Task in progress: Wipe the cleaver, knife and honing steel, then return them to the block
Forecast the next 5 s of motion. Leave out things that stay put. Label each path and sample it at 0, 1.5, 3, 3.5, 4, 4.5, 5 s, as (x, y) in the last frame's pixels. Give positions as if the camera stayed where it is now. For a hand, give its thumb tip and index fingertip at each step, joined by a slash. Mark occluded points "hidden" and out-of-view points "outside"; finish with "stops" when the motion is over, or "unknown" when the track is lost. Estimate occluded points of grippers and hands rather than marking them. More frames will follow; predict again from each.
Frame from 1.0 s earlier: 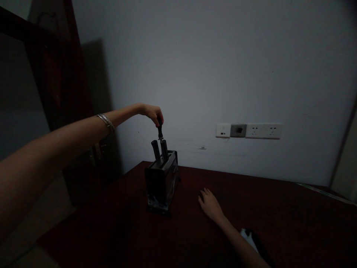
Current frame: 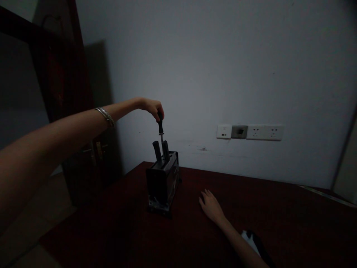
honing steel with black handle: (162, 139) (162, 137) (159, 125) (163, 119) (186, 121) (227, 142) (254, 164)
left hand: (158, 121)/(164, 121) (158, 114)/(164, 114) (154, 100)/(159, 98) (160, 96)/(163, 93) (184, 97)/(188, 94) (225, 117)/(230, 117) (253, 136)/(262, 137)
right hand: (200, 198)/(202, 192) (201, 198)/(202, 193) (200, 198)/(202, 193) (201, 198)/(201, 192) (220, 179)/(218, 176) (253, 159)/(248, 157) (254, 148)/(250, 144)

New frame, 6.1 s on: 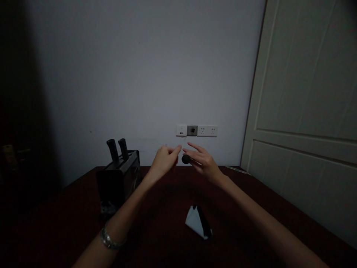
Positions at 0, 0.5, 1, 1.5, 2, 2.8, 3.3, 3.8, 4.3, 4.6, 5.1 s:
honing steel with black handle: (187, 158) (188, 163) (186, 170) (185, 171) (190, 179) (202, 180) (203, 184) (196, 189) (197, 191) (197, 190) (202, 188)
white and black cloth: (199, 222) (199, 222) (199, 222) (199, 222) (199, 222) (203, 225) (187, 201) (181, 162) (190, 175) (190, 175) (202, 185)
left hand: (182, 146)/(178, 164) (183, 168)/(195, 181) (186, 175)/(193, 183) (192, 192)/(192, 196) (197, 204)/(195, 205) (196, 220)/(200, 212) (183, 190)/(183, 190) (179, 154)/(179, 152) (195, 175)/(198, 175) (194, 177)/(198, 177) (202, 191)/(209, 188)
right hand: (190, 160)/(182, 154) (191, 174)/(183, 168) (192, 175)/(185, 166) (191, 175)/(186, 181) (189, 182)/(186, 190) (204, 183)/(202, 191) (205, 187)/(203, 197) (200, 192)/(197, 204) (199, 192)/(198, 204) (200, 192)/(198, 204) (204, 188)/(203, 199)

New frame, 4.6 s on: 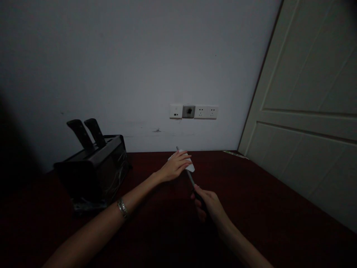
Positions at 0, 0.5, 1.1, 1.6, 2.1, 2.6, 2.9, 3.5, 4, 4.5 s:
honing steel with black handle: (192, 181) (198, 180) (194, 184) (194, 181) (193, 181) (192, 182) (193, 183) (197, 182) (199, 179) (196, 179)
white and black cloth: (185, 161) (197, 171) (193, 173) (188, 164) (183, 152) (180, 149) (185, 161) (193, 170) (192, 159) (185, 143)
left hand: (188, 166)/(193, 166) (198, 183)/(206, 179) (194, 185)/(200, 182) (187, 168)/(191, 168) (182, 155)/(186, 154) (178, 153)/(183, 151) (185, 168)/(191, 166) (197, 185)/(204, 181) (193, 166)/(198, 166) (185, 147)/(190, 147)
right hand: (195, 184)/(192, 197) (201, 181)/(198, 192) (196, 185)/(194, 198) (195, 185)/(194, 198) (195, 185)/(194, 200) (195, 186)/(193, 201) (195, 186)/(194, 201) (198, 185)/(197, 199) stops

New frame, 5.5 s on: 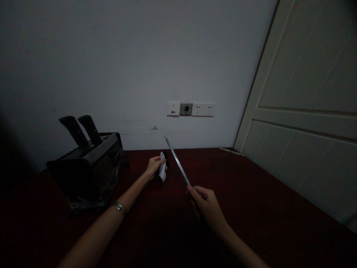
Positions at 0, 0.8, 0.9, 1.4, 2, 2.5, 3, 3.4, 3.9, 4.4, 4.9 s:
honing steel with black handle: (186, 179) (188, 179) (187, 180) (188, 177) (190, 178) (191, 177) (193, 178) (193, 178) (193, 177) (191, 179) (190, 179)
white and black cloth: (163, 167) (164, 169) (164, 169) (164, 169) (164, 169) (159, 155) (189, 165) (192, 168) (189, 165) (185, 165) (179, 152)
left hand: (167, 160)/(166, 160) (167, 162)/(166, 162) (167, 162)/(166, 162) (167, 162)/(166, 162) (167, 162)/(166, 162) (159, 148)/(159, 148) (182, 174)/(197, 167) (194, 177)/(202, 174) (192, 179)/(201, 178) (190, 178)/(195, 177) (180, 158)/(186, 158)
right hand: (188, 185)/(189, 198) (186, 189)/(196, 191) (185, 189)/(194, 192) (190, 184)/(190, 191) (194, 182)/(188, 192) (191, 183)/(189, 194) (194, 181)/(191, 190) (195, 180)/(193, 188) (195, 181)/(193, 190) (192, 183)/(191, 194) (191, 183)/(191, 196)

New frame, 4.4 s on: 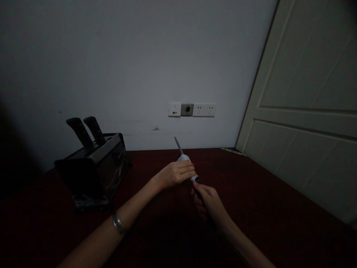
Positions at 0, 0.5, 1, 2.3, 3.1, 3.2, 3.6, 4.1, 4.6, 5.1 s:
honing steel with black handle: (192, 178) (191, 178) (191, 178) (189, 169) (189, 165) (188, 163) (189, 163) (190, 162) (187, 160) (185, 163)
white and black cloth: (187, 165) (181, 152) (177, 144) (167, 168) (177, 168) (180, 174) (196, 183) (189, 178) (165, 157) (162, 161)
left hand: (191, 177)/(196, 176) (182, 158)/(187, 158) (177, 145)/(182, 146) (162, 154)/(163, 155) (178, 162)/(184, 156) (182, 169)/(189, 161) (186, 185)/(199, 175) (183, 179)/(194, 173) (166, 152)/(167, 151) (163, 154)/(163, 152)
right hand: (194, 181)/(193, 193) (192, 182)/(192, 195) (191, 182)/(192, 195) (189, 183)/(185, 189) (187, 179)/(186, 182) (186, 180)/(186, 183) (189, 189)/(194, 184) (188, 183)/(187, 180) (184, 173)/(186, 172) (182, 173)/(187, 174)

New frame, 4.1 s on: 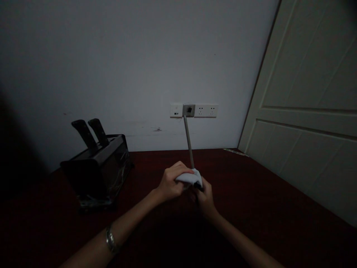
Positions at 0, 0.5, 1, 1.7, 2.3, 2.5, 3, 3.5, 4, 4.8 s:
honing steel with black handle: (192, 163) (189, 161) (187, 164) (187, 164) (185, 161) (185, 161) (184, 159) (185, 162) (185, 161) (186, 156)
white and black cloth: (191, 179) (167, 158) (164, 162) (172, 165) (187, 171) (187, 172) (178, 167) (176, 169) (186, 175) (182, 164)
left hand: (186, 180)/(196, 174) (168, 153)/(169, 152) (165, 155)/(165, 153) (168, 153)/(172, 155) (183, 174)/(191, 169) (183, 175)/(191, 171) (175, 168)/(182, 165) (174, 168)/(180, 165) (182, 177)/(191, 173) (180, 171)/(185, 166)
right hand: (190, 184)/(190, 181) (187, 174)/(188, 173) (184, 174)/(189, 175) (185, 175)/(190, 175) (183, 176)/(187, 173) (183, 177)/(188, 175) (183, 176)/(189, 175) (184, 176)/(190, 175) (184, 178)/(189, 178) (184, 173)/(188, 173)

